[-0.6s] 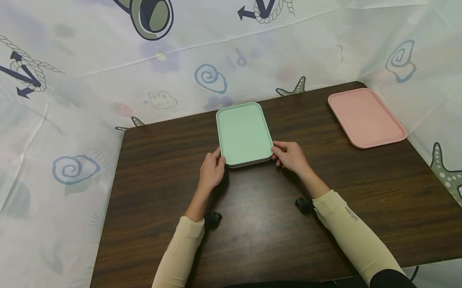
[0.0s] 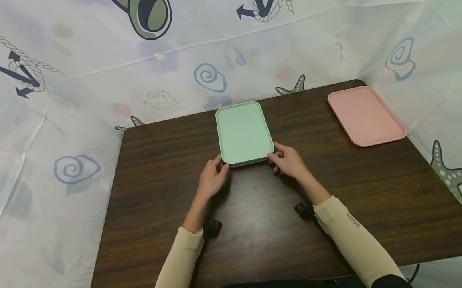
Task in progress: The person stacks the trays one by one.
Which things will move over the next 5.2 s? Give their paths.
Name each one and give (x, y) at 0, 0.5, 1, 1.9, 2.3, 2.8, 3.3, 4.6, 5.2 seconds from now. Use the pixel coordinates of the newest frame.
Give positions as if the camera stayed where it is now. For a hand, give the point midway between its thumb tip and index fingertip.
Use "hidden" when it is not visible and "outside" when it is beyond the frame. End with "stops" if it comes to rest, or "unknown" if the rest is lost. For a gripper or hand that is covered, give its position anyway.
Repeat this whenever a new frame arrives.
pink plastic tray: (367, 116) (367, 116) (367, 116) (367, 116) (369, 115) (367, 113) (368, 112) (357, 121) (347, 132)
left hand: (219, 158) (227, 171) (259, 175) (312, 155) (331, 147) (342, 140) (351, 139) (328, 134) (315, 148)
right hand: (264, 148) (272, 155) (319, 144) (387, 133) (400, 132) (396, 129) (392, 130) (375, 143) (367, 153)

